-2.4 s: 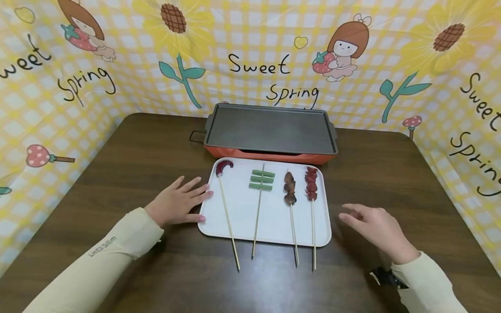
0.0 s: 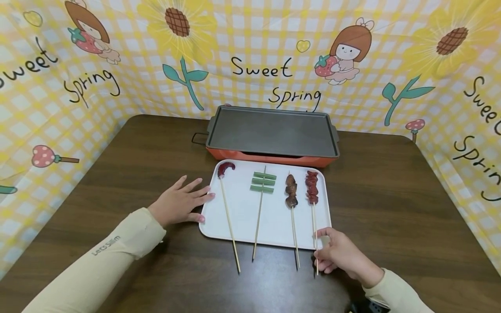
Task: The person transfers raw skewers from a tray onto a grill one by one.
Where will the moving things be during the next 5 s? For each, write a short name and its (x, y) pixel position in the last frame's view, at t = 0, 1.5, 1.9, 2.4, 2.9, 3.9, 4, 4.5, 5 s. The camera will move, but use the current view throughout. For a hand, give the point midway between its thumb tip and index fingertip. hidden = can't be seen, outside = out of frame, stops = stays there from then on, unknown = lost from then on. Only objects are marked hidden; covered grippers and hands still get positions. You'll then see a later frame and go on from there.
red meat skewer: (312, 188) (321, 166) (323, 155) (331, 147) (333, 135) (324, 124) (324, 123) (323, 119) (316, 115)
right hand: (303, 244) (312, 227) (313, 216) (316, 206) (319, 195) (307, 177) (307, 175) (306, 169) (299, 165)

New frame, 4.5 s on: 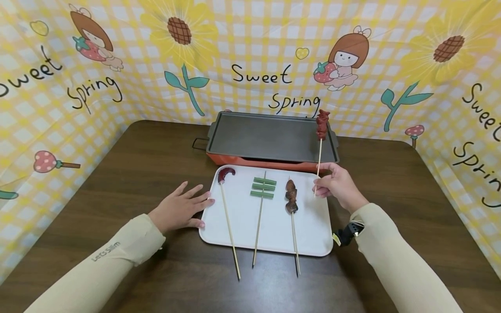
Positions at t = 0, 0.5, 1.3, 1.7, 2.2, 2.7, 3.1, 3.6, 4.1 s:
red meat skewer: (323, 124) (315, 120) (311, 127) (312, 128) (310, 132) stops
right hand: (306, 174) (299, 170) (296, 172) (296, 172) (295, 174) (295, 176) (297, 176) (293, 219) (290, 247)

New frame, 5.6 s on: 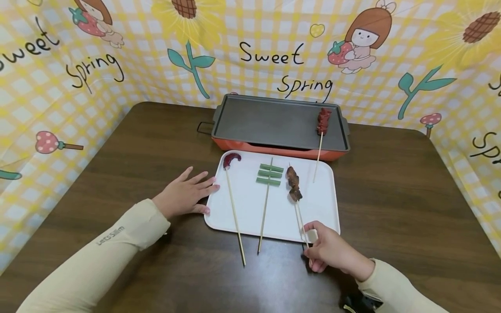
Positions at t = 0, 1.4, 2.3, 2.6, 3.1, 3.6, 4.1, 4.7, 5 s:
brown meat skewer: (294, 183) (293, 172) (289, 162) (294, 150) (298, 137) (300, 130) (304, 123) (308, 118) (308, 114)
right hand: (292, 241) (292, 233) (293, 225) (293, 214) (293, 196) (294, 190) (293, 180) (296, 172) (295, 168)

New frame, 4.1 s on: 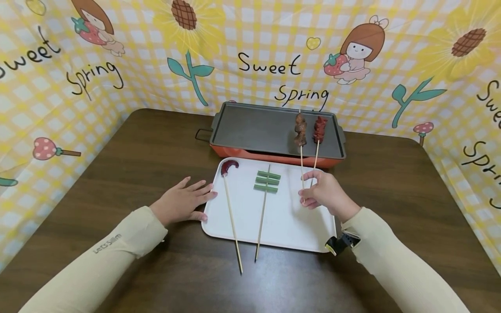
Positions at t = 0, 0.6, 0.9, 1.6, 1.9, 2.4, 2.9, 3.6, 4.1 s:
brown meat skewer: (301, 130) (305, 126) (305, 122) (303, 118) (305, 113) (304, 116) (302, 120) (299, 124) (300, 128)
right hand: (291, 187) (293, 179) (292, 174) (288, 167) (287, 163) (287, 162) (286, 164) stops

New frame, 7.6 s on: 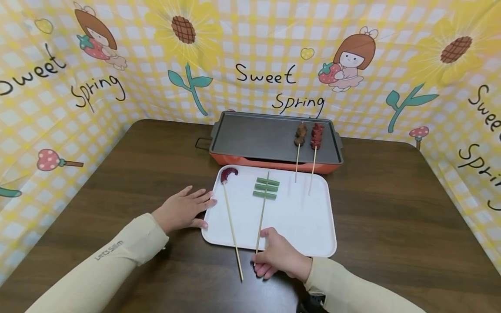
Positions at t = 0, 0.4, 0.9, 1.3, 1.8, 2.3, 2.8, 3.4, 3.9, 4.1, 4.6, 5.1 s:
green bean skewer: (266, 188) (262, 183) (257, 184) (251, 185) (247, 179) (251, 174) (250, 174) (257, 154) (267, 139) (267, 135) (273, 124) (275, 125)
right hand: (245, 245) (247, 245) (250, 249) (253, 251) (258, 243) (263, 235) (262, 234) (263, 215) (264, 193) (264, 186) (266, 171) (267, 169)

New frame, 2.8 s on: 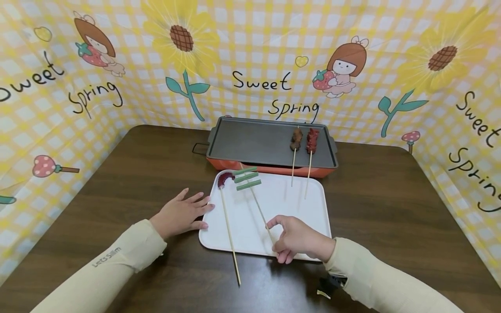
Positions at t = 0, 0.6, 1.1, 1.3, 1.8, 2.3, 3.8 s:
green bean skewer: (247, 177) (254, 158) (263, 143) (264, 140) (269, 129) (271, 130) (274, 135)
right hand: (259, 238) (260, 218) (261, 196) (261, 190) (263, 175) stops

